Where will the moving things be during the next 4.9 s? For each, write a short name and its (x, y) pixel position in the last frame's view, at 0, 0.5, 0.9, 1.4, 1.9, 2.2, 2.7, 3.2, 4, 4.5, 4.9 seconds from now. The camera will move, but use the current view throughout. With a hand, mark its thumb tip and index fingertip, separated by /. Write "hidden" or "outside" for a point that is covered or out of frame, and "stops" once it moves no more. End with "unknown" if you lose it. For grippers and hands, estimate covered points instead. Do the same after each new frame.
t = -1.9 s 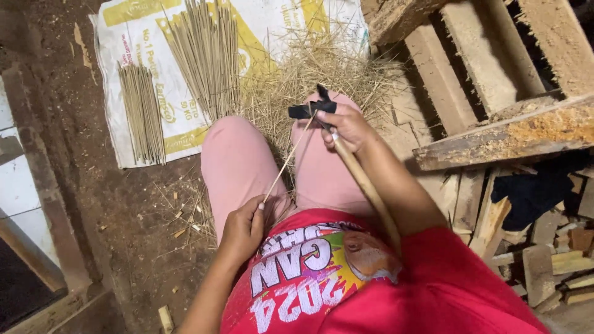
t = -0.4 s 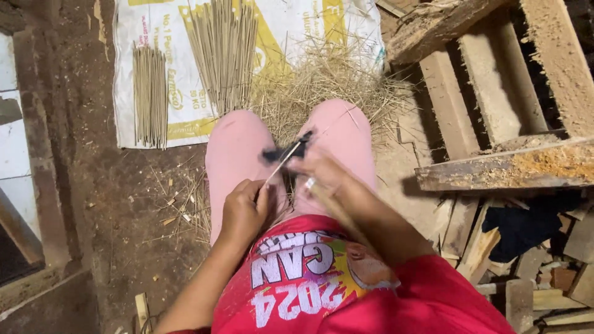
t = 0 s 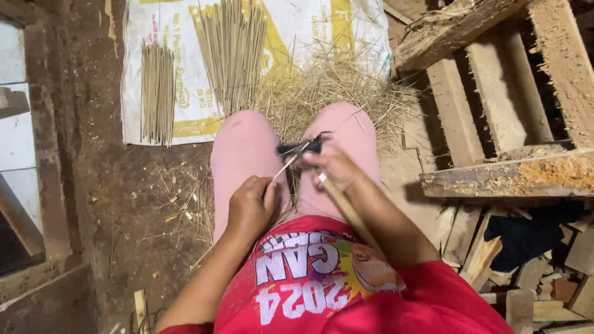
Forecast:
long wooden-handled knife: (346, 206) (323, 217) (366, 182) (387, 144) (267, 146) (249, 151) (304, 141) (307, 142) (306, 139) (329, 163) (336, 213)
thin bamboo stick: (290, 161) (291, 147) (281, 161) (151, 168) (171, 117) (173, 112) hidden hidden hidden hidden hidden
flat bamboo strip: hidden hidden hidden hidden hidden hidden hidden (214, 69) (200, 57) (249, 127) (269, 180)
left hand: (271, 186)/(272, 184) (264, 187)/(264, 187) (226, 217)/(232, 215) (142, 202)/(143, 199) (174, 154)/(174, 153) (172, 141)/(171, 145) (226, 91)/(218, 81) (217, 99)/(218, 97) (198, 87)/(195, 85) (219, 198)/(219, 186) (274, 183)/(271, 173)
right hand: (309, 148)/(310, 142) (277, 173)/(275, 167) (336, 118)/(325, 115) (378, 59)/(377, 59) (214, 110)/(215, 109) (208, 119)/(209, 120) (277, 90)/(279, 89) (284, 83)/(283, 81) (279, 58)/(278, 53) (292, 72)/(290, 66) (293, 153)/(288, 147)

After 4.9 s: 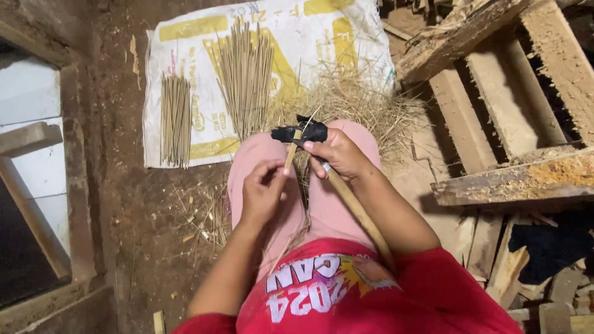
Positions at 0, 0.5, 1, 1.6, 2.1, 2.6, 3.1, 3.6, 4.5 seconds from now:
long wooden-handled knife: (350, 199) (361, 198) (364, 191) (375, 185) (354, 206) (348, 190) (346, 189) (348, 192) (352, 193)
flat bamboo strip: (286, 173) (290, 175) (300, 180) (305, 183) (232, 160) (286, 186) (286, 189) (288, 189) (286, 184)
left hand: (290, 175)/(288, 167) (295, 169)/(295, 165) (313, 162)/(311, 155) (297, 202)/(298, 186) (184, 150)/(187, 151) (294, 166)/(295, 165) (291, 166)/(293, 163) (292, 168)/(295, 164) (289, 164)/(289, 161)
right hand: (307, 145)/(302, 141) (324, 141)/(321, 139) (318, 142)/(319, 126) (343, 127)/(347, 114) (311, 169)/(313, 159) (296, 144)/(298, 126) (294, 146)/(294, 128) (298, 148)/(298, 132) (314, 154)/(319, 145)

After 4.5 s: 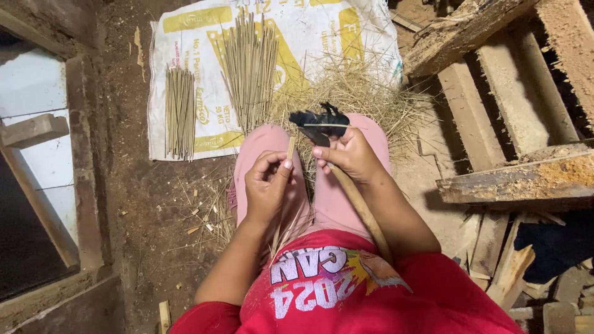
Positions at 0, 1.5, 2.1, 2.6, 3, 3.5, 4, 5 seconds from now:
long wooden-handled knife: (351, 191) (350, 193) (364, 175) (342, 183) (342, 182) (342, 179) (344, 182) (343, 174)
flat bamboo strip: (284, 181) (298, 160) (287, 93) (296, 130) (305, 137) (303, 135) (304, 138) (304, 131)
left hand: (288, 160)/(287, 157) (287, 185)/(290, 177) (284, 111)/(284, 105) (298, 132)/(297, 127) (303, 137)/(304, 132) (302, 138)/(304, 133) (303, 139)/(306, 134) (306, 133)/(305, 134)
right hand: (313, 150)/(318, 141) (314, 144)/(313, 142) (345, 112)/(344, 103) (319, 119)/(315, 121) (316, 125)/(315, 123) stops

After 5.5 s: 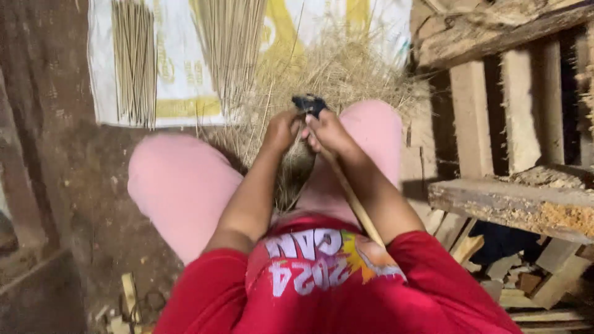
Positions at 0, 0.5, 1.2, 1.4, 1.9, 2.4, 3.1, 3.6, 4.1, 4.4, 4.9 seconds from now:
long wooden-handled knife: (343, 181) (342, 181) (403, 187) (416, 183) (394, 193) (365, 212) (357, 215) (345, 226) (342, 238) (387, 201) (400, 195)
flat bamboo strip: (299, 119) (322, 116) (374, 111) (394, 109) (361, 129) (307, 138) (317, 151) (322, 150) (321, 157) (324, 164) (324, 164)
thin bamboo stick: hidden hidden (238, 110) (188, 69) (252, 68) stops
left hand: (298, 126)/(296, 120) (306, 106)/(311, 100) (200, 98)/(189, 86) (146, 81)/(132, 75) (307, 167)/(309, 159) (270, 194)/(273, 190) (278, 194)/(279, 189) (286, 196)/(287, 192) (285, 200)/(287, 201) (285, 207)/(289, 204) (282, 207)/(287, 199)
right hand: (308, 118)/(308, 125) (310, 113)/(305, 116) (415, 95)/(411, 103) (450, 101)/(442, 113) (411, 111)/(401, 128) (337, 152)/(334, 138) (319, 157)/(316, 148) (304, 174)/(300, 164) (297, 183)/(297, 178) (362, 125)/(360, 120) (382, 117)/(381, 111)

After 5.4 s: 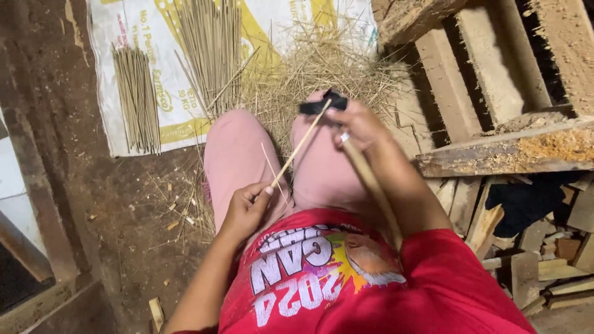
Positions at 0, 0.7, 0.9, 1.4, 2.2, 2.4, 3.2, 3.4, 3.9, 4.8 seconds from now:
long wooden-handled knife: (368, 176) (363, 185) (354, 183) (346, 188) (377, 171) (334, 196) (354, 187) (351, 187) (360, 184) (347, 189)
flat bamboo strip: (300, 145) (297, 141) (301, 138) (300, 135) (296, 142) (294, 136) (287, 149) (281, 158) (206, 128) (288, 140)
left hand: (270, 191)/(279, 190) (269, 186)/(272, 183) (272, 184)/(274, 183) (272, 180)/(272, 178) (271, 185)/(270, 183) (273, 176)/(270, 177) (258, 189)/(255, 192) (260, 189)/(259, 184) (218, 145)/(230, 144) (257, 181)/(256, 177)
right hand: (324, 112)/(320, 103) (321, 122)/(325, 123) (305, 132)/(305, 119) (304, 136)/(297, 121) (342, 98)/(337, 92) (290, 150)/(289, 144) (305, 131)/(303, 125) (309, 130)/(307, 128) (336, 127)/(327, 118) (305, 135)/(302, 135)

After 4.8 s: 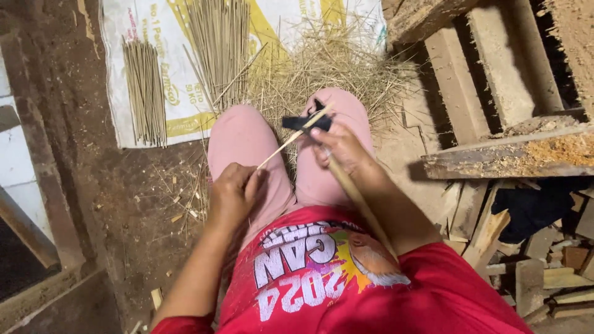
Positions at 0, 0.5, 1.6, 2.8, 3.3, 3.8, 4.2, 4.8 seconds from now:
long wooden-handled knife: (351, 188) (374, 178) (349, 191) (338, 207) (339, 211) (338, 217) (339, 205) (354, 186)
flat bamboo strip: (292, 138) (293, 144) (294, 144) (298, 144) (300, 141) (300, 148) (288, 159) (283, 164)
left hand: (261, 178)/(260, 175) (263, 182)/(263, 183) (270, 190)/(272, 195) (272, 190)/(278, 193) (273, 191)/(282, 181) (275, 193)/(289, 189) (273, 186)/(278, 185) (272, 186)/(273, 186)
right hand: (310, 133)/(307, 134) (333, 111)/(336, 110) (299, 138)/(302, 130) (294, 152)/(300, 152) (288, 157)/(290, 150) (283, 166)/(285, 160) (293, 159)/(295, 156) (306, 135)/(305, 129)

